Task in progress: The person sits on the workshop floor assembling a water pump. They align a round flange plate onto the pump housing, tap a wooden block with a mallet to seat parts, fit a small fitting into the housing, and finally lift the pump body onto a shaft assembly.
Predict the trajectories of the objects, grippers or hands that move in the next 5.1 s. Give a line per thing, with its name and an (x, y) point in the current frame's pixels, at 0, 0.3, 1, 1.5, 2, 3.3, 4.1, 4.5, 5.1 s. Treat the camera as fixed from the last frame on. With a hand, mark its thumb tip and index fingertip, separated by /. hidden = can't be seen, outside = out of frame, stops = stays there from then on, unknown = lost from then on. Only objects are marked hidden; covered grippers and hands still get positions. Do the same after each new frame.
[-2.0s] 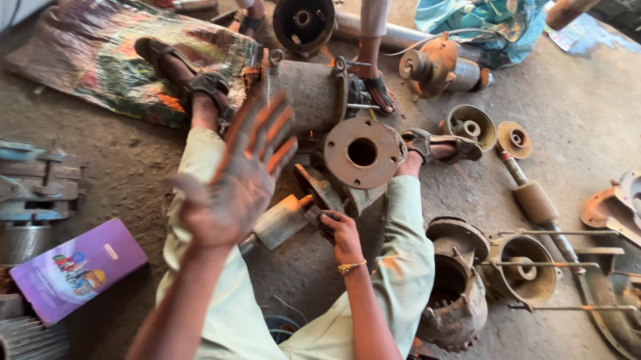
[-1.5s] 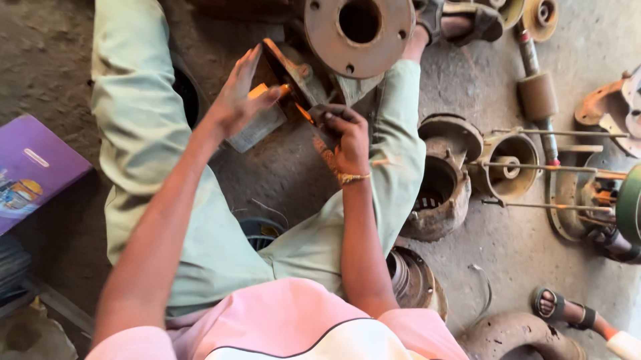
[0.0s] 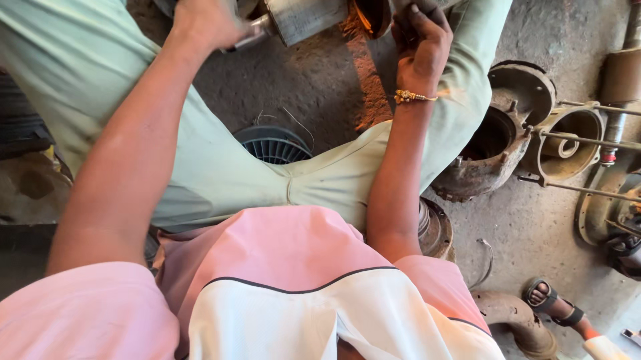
rusty pump body with rotor shaft: (356, 8) (334, 10) outside (366, 2) outside outside outside outside outside
small dark piece of sandpaper: (406, 10) (383, 20) (256, 61) (244, 54) (252, 40) (259, 46) (422, 57) (453, 61) (404, 61)
left hand: (257, 40)/(230, 20) (272, 59)/(256, 25) (241, 50)/(220, 54) (240, 46)/(245, 55) (239, 36)/(235, 43) (251, 44)/(241, 47) (253, 72)/(241, 67) (244, 72)/(232, 67) (241, 76)/(224, 67)
right hand: (418, 7)/outside (396, 30)/(393, 14) (253, 67)/(248, 59) (244, 53)/(242, 45) (243, 24)/(240, 18) (249, 23)/(250, 24) (442, 53)/(438, 45) (475, 66)/(468, 62) (416, 57)/(411, 52)

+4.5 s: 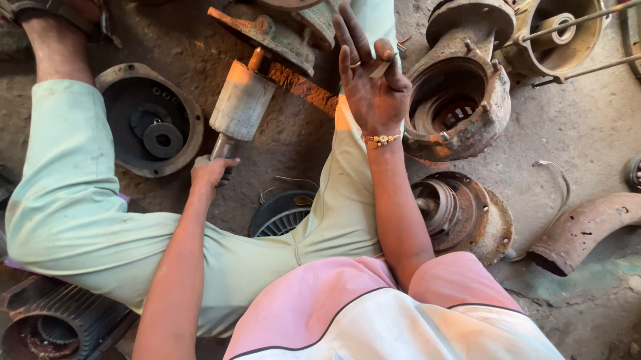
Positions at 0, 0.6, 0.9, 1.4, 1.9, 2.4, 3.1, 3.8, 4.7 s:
rusty pump body with rotor shaft: (268, 36) (273, 45) (279, 31) (280, 16) (278, 10) (280, 7) (283, 22) (281, 23) (277, 25)
small dark piece of sandpaper: (379, 68) (346, 76) (348, 66) (333, 61) (333, 52) (206, 86) hidden hidden (309, 164)
left hand: (237, 161)/(227, 162) (237, 164)/(222, 165) (245, 150)/(224, 153) (245, 137)/(230, 142) (248, 135)/(236, 138) (250, 136)/(234, 138) (249, 132)/(227, 141) (244, 133)/(223, 139) (255, 140)/(233, 138)
right hand: (401, 59)/(392, 60) (355, 66)/(347, 66) (349, 52)/(343, 55) (335, 35)/(325, 36) (333, 27)/(321, 22) (213, 86)/(204, 84) (199, 167)/(191, 196) (224, 206)/(226, 228) (307, 140)/(303, 149)

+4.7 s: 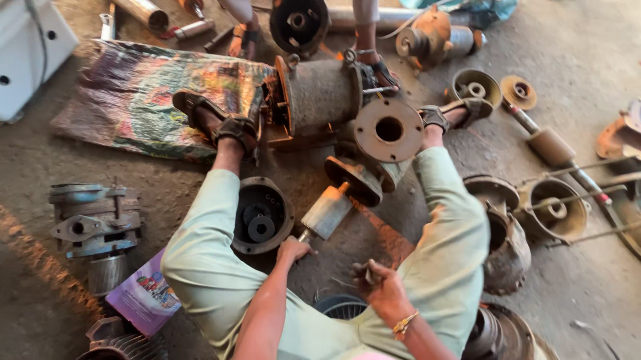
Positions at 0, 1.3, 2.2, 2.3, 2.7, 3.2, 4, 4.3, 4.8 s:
rusty pump body with rotor shaft: (357, 178) (380, 177) (380, 184) (381, 183) (382, 182) (378, 192) (382, 184) stops
small dark piece of sandpaper: (369, 275) (363, 254) (377, 247) (415, 227) (472, 159) hidden hidden hidden hidden
left hand: (321, 251)/(301, 248) (353, 256)/(343, 263) (346, 264)/(339, 265) (346, 266)/(339, 267) (343, 279)/(339, 285) (352, 293)/(349, 301) (369, 269)/(359, 276) (370, 263)/(361, 269) (356, 264)/(353, 265)
right hand: (369, 255)/(366, 261) (374, 246)/(370, 247) (385, 233)/(382, 236) (421, 209)/(417, 215) (470, 144)/(479, 149) (442, 150)/(453, 152) (442, 143)/(447, 147) (444, 136)/(447, 143) (441, 136)/(448, 139)

